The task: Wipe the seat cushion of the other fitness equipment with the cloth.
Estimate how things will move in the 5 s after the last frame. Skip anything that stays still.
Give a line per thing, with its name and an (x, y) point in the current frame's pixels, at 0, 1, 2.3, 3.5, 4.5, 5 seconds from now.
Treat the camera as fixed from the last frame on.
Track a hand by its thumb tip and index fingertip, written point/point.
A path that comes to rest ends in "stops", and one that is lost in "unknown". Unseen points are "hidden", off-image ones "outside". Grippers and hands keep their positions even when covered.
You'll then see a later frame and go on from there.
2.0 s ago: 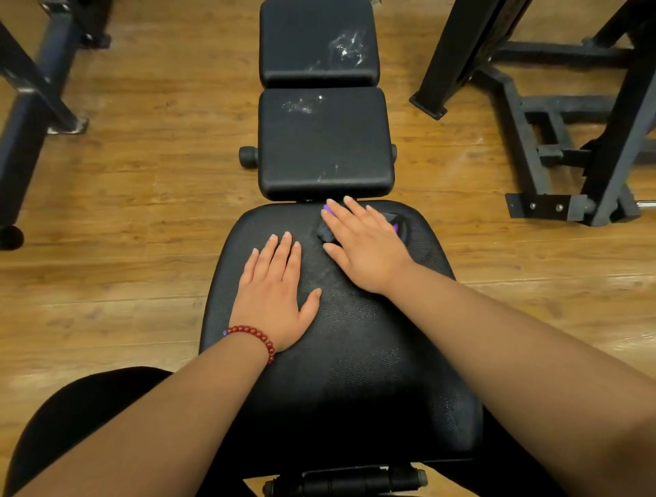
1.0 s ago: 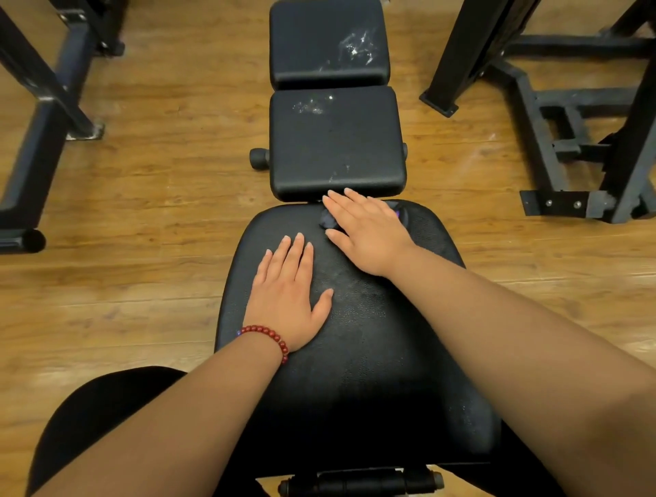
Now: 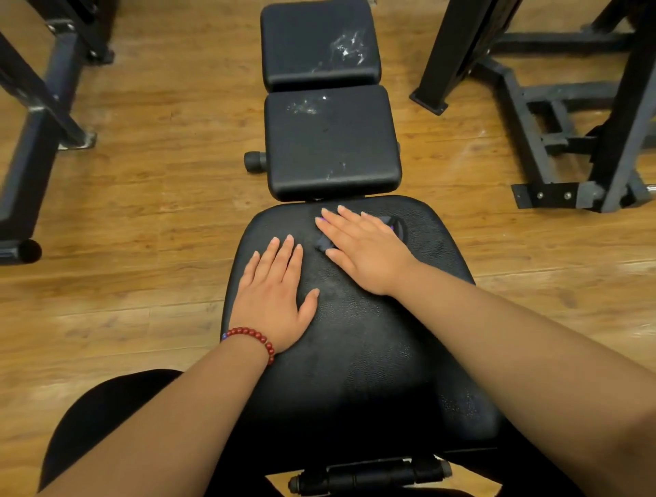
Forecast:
purple and dark gray cloth: (361, 234) (359, 252) (359, 303) (368, 340) (364, 350) (368, 368)
left hand: (317, 286)/(296, 244) (307, 286)/(292, 258) (293, 318)/(283, 293) (302, 382)/(288, 322) (292, 398)/(283, 347) (284, 412)/(277, 350)
right hand: (327, 247)/(320, 217) (319, 253)/(326, 216) (315, 318)/(318, 272) (328, 362)/(325, 315) (329, 373)/(324, 326) (343, 402)/(328, 359)

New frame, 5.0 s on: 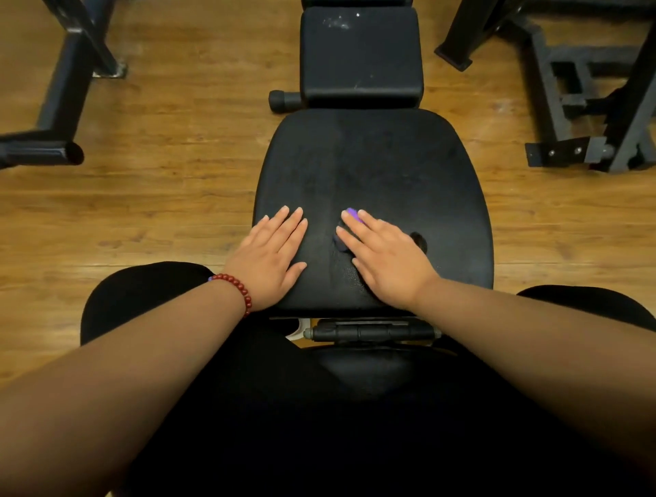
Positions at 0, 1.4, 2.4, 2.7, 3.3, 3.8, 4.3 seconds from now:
purple and dark gray cloth: (379, 238) (371, 286) (356, 267) (350, 269) (341, 241) (343, 214) (346, 195)
left hand: (307, 258)/(303, 215) (286, 255)/(284, 218) (287, 233)/(285, 195) (281, 231)/(284, 195) (285, 216)/(284, 189) (296, 195)/(292, 170) (295, 189)/(290, 159)
right hand: (356, 260)/(344, 234) (364, 304)/(333, 288) (333, 281)/(313, 259) (329, 288)/(317, 260) (313, 240)/(317, 214) (320, 210)/(326, 179) (321, 193)/(323, 171)

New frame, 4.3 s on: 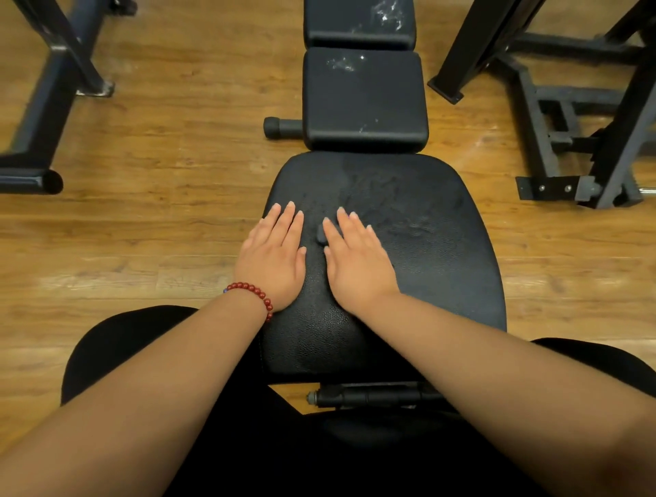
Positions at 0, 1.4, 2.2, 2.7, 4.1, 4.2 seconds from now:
purple and dark gray cloth: (354, 247) (349, 223) (330, 193) (328, 184) (314, 174) (313, 178)
left hand: (300, 242)/(295, 209) (289, 214)/(271, 183) (280, 208)/(265, 184) (279, 207)/(265, 184) (270, 211)/(261, 195) (269, 220)/(261, 204)
right hand: (328, 246)/(328, 220) (329, 230)/(321, 213) (308, 208)/(299, 184) (313, 198)/(296, 174) (292, 186)/(279, 161) (289, 189)/(277, 162)

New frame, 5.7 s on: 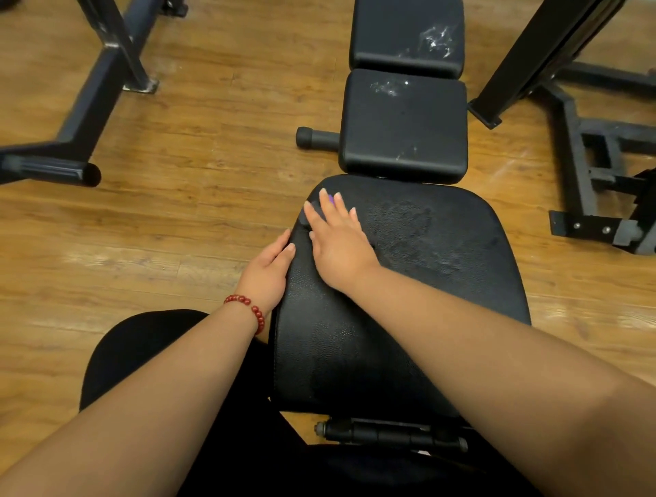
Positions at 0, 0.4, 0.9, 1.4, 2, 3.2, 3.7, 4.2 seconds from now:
purple and dark gray cloth: (334, 227) (336, 269) (323, 250) (319, 265) (319, 272) (323, 371) (304, 360) (288, 377)
left hand: (292, 244)/(290, 229) (326, 235)/(309, 207) (344, 234)/(320, 201) (335, 247)/(329, 207) (337, 262)/(327, 222) (346, 366)/(320, 327) (325, 364)/(295, 328) (280, 346)/(266, 320)
right hand: (316, 227)/(309, 196) (369, 236)/(371, 206) (373, 239)/(367, 221) (370, 251)/(365, 227) (374, 278)/(369, 259) (365, 312)/(363, 275) (362, 317)/(360, 285) (322, 313)/(318, 282)

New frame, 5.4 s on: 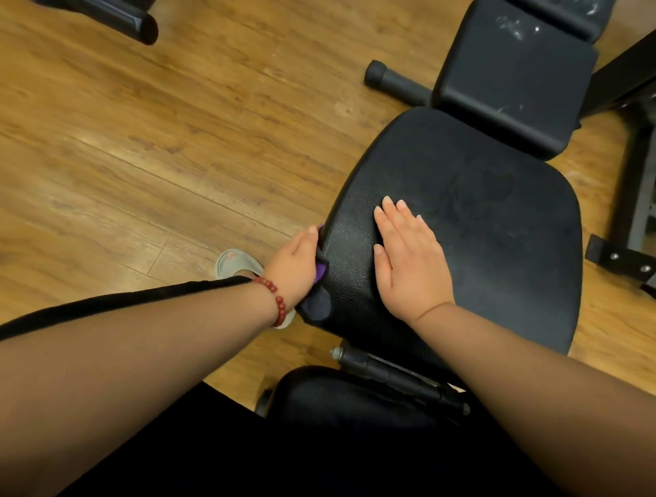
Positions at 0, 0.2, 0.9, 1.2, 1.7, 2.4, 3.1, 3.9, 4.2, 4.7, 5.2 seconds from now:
purple and dark gray cloth: (318, 280) (317, 287) (313, 278) (315, 286) (308, 281) (329, 254) (330, 258) (323, 256) (336, 223) (345, 213) (345, 218)
left hand: (315, 227)/(331, 224) (312, 242)/(327, 229) (312, 229)/(331, 242) (311, 231)/(328, 242) (312, 227)/(332, 235) (336, 214)/(329, 185) (331, 217)/(330, 191) (321, 215)/(332, 200) (340, 184)/(345, 166) (354, 175)/(351, 149) (354, 182)/(351, 153)
right hand: (380, 241)/(380, 209) (380, 243)/(380, 209) (378, 242)/(379, 206) (360, 252)/(362, 212) (348, 224)/(354, 182) (359, 218)/(361, 183) (358, 218)/(358, 182) (358, 218)/(358, 181) (362, 213)/(370, 172) (373, 192)/(377, 158) (375, 191)/(376, 158)

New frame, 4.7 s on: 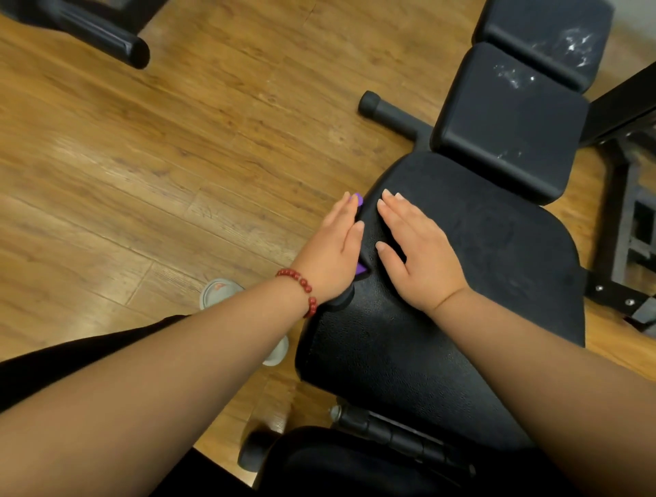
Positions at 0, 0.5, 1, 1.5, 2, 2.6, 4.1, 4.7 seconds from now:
purple and dark gray cloth: (346, 260) (347, 265) (332, 264) (345, 258) (359, 242) (369, 221) (371, 219) (380, 206)
left hand: (358, 223)/(354, 193) (357, 229)/(353, 197) (339, 228)/(350, 215) (356, 220)/(356, 195) (371, 201)/(367, 176) (379, 185)/(380, 166) (392, 187)/(390, 157) (397, 174)/(397, 150)
right hand: (377, 240)/(380, 203) (379, 239)/(379, 203) (379, 238)/(379, 200) (378, 237)/(382, 196) (392, 223)/(394, 179) (392, 223)/(396, 178) (395, 219)/(415, 172) (415, 201)/(419, 160)

